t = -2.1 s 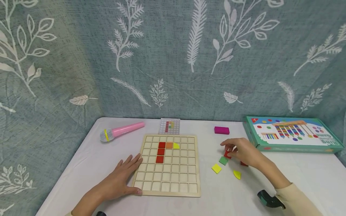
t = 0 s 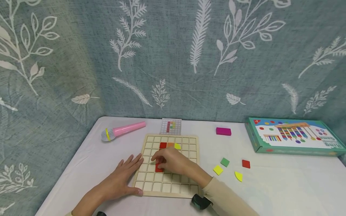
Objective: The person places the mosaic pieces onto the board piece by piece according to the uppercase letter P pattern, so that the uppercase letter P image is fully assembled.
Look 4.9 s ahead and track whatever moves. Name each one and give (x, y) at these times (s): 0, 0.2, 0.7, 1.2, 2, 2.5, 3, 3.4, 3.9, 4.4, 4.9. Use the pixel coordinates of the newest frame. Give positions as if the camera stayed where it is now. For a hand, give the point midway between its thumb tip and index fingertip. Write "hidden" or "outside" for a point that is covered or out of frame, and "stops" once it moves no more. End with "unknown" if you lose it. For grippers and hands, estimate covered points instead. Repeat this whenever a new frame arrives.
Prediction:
red square tile: (246, 164) (246, 164) (246, 164) (246, 164) (246, 164) (246, 163) (246, 163) (245, 165) (232, 159) (209, 157) (188, 161)
right hand: (149, 162) (149, 163) (153, 160) (177, 149) (221, 151) (232, 158) (232, 159) (229, 158) (217, 152) (196, 152) (176, 157)

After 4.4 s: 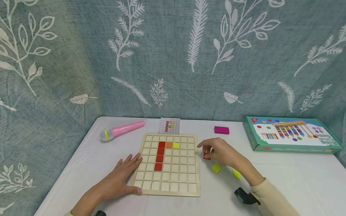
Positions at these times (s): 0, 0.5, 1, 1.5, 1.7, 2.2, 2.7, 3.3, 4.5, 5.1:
red square tile: (207, 156) (187, 160) (167, 164) (157, 173) stops
green square tile: (223, 160) (223, 160) (223, 160) (223, 160) (223, 160) (223, 160) (223, 160) (223, 160) (218, 158) (194, 156)
right hand: (195, 151) (175, 156) (155, 161) (145, 167) (144, 170) (145, 170) (165, 158) (205, 156) (207, 152) (183, 151)

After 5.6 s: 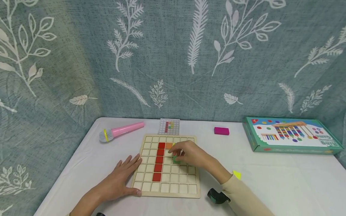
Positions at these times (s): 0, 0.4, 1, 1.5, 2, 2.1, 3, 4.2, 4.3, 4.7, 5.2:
green square tile: (176, 160) (167, 161) stops
yellow quarter-circle tile: (237, 174) (237, 174) (237, 174) (237, 174) (237, 174) (237, 174) (237, 176) (230, 169) (228, 166) (212, 161) (193, 158)
right hand: (165, 155) (156, 157) (156, 156) (156, 156) (172, 153) (179, 153) (223, 165) (220, 166) (218, 164) (204, 158) (184, 154)

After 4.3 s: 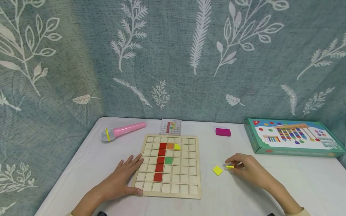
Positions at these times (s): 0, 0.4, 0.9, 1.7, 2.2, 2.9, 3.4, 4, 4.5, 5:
yellow quarter-circle tile: (230, 167) (214, 162) (194, 159) (177, 160) stops
right hand: (220, 165) (205, 159) (185, 155) (167, 155) (166, 156) (166, 156) (182, 154) (205, 166) (208, 168) (204, 163)

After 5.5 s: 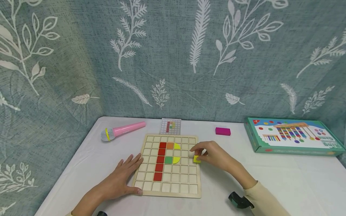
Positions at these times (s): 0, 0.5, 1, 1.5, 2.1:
yellow square tile: (197, 159) (182, 154) (177, 153) stops
right hand: (187, 154) (172, 149) (167, 148) (167, 149) (166, 152)

